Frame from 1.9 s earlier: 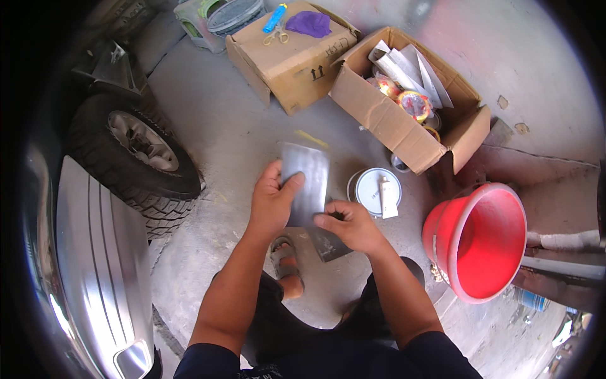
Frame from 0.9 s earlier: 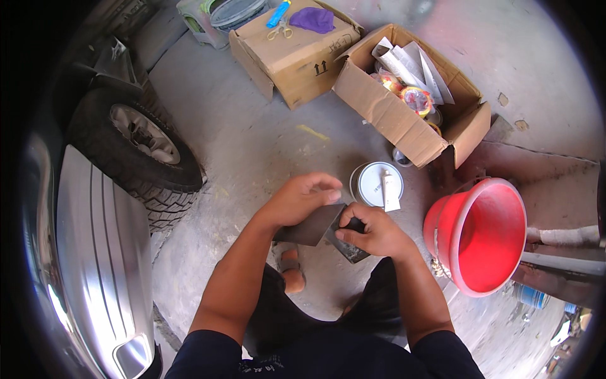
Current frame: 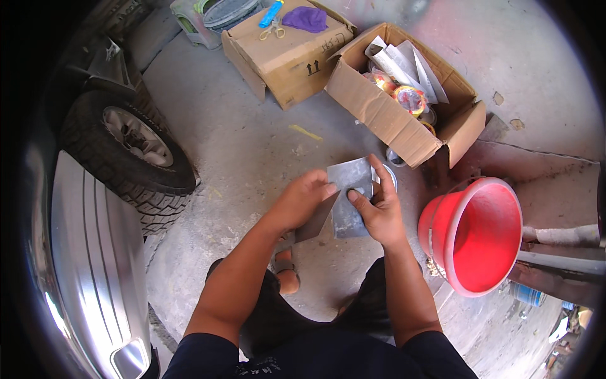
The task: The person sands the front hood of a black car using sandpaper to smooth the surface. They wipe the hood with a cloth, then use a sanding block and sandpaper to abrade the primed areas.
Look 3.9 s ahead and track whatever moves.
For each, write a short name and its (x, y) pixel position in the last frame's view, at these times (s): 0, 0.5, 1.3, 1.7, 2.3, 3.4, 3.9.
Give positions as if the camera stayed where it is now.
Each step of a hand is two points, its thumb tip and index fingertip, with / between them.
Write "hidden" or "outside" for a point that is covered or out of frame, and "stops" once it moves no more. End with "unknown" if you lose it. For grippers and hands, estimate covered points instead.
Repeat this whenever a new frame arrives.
clean dark steel scraper blade: (313, 214) (323, 222) (326, 192) (343, 201) (375, 189) (353, 216) (349, 218)
putty-stained steel scraper blade: (351, 197) (361, 169) (387, 187) (371, 170) (339, 158) (340, 179) (337, 173)
left hand: (331, 185)/(330, 188) (341, 191)/(337, 201) (325, 174)/(327, 170) (336, 187)/(345, 182) (331, 183)/(330, 164) (333, 203)/(344, 182) (321, 207)/(337, 178)
right hand: (352, 193)/(367, 164) (368, 176)/(368, 178) (370, 186)/(371, 171) (361, 190)/(378, 167) (386, 188)/(388, 178) (356, 206)/(371, 183) (351, 205)/(365, 183)

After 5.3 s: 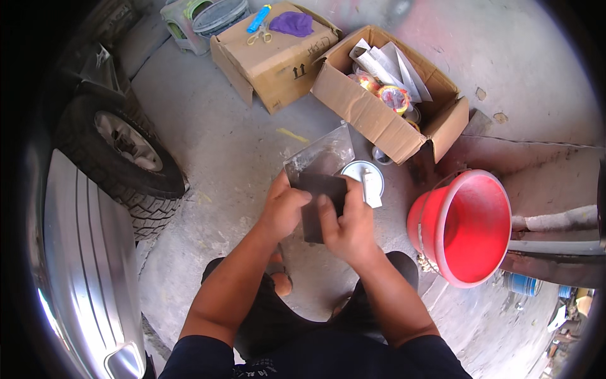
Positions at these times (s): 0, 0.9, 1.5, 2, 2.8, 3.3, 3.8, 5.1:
clean dark steel scraper blade: (324, 208) (339, 193) (318, 199) (328, 186) (333, 179) (318, 193) (310, 204) (312, 198)
putty-stained steel scraper blade: (320, 162) (321, 159) (300, 159) (295, 164) (296, 162) (297, 161) (296, 157) (302, 162)
left hand: (303, 196)/(315, 162) (308, 185)/(317, 153) (296, 178)/(296, 154) (292, 180)/(296, 158) (289, 178)/(293, 153) (286, 174)/(290, 151) (287, 172)/(290, 147) (294, 178)/(293, 149)
right hand: (331, 191)/(345, 167) (341, 179)/(353, 157) (319, 187)/(331, 163) (321, 182)/(332, 158) (322, 182)/(334, 153) (321, 178)/(335, 152) (316, 185)/(329, 160) (313, 194)/(322, 169)

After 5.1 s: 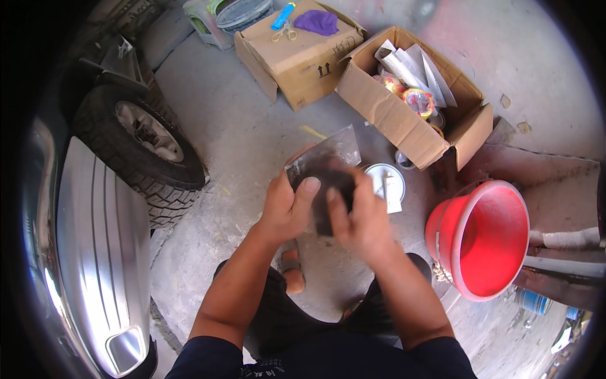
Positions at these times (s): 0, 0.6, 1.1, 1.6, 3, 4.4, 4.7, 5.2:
clean dark steel scraper blade: (330, 199) (327, 209) (330, 198) (333, 187) (327, 200) (338, 194) (349, 192) (340, 198)
left hand: (314, 178)/(315, 148) (313, 177)/(316, 151) (312, 182)/(314, 156) (310, 181)/(313, 153) (303, 180)/(309, 154) (303, 182)/(312, 157) (296, 179)/(308, 157) (291, 173)/(300, 151)
right hand: (332, 195)/(343, 170) (330, 197)/(339, 172) (334, 193)/(342, 168) (332, 191)/(339, 166) (331, 189)/(341, 158) (341, 185)/(357, 154) (347, 182)/(364, 157) (341, 185)/(360, 159)

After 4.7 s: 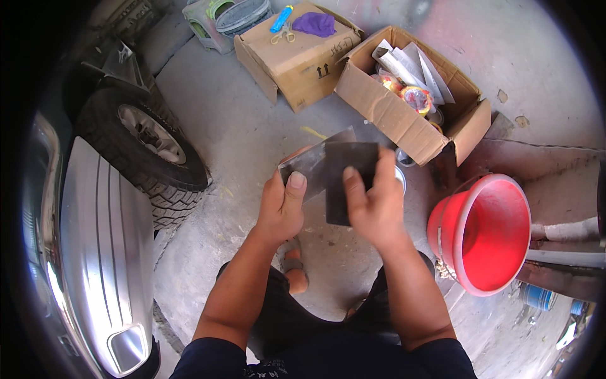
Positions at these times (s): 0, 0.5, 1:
clean dark steel scraper blade: (350, 184) (342, 190) (328, 199)
right hand: (348, 174)/(364, 150) (343, 177)/(361, 152) (333, 185)/(350, 161)

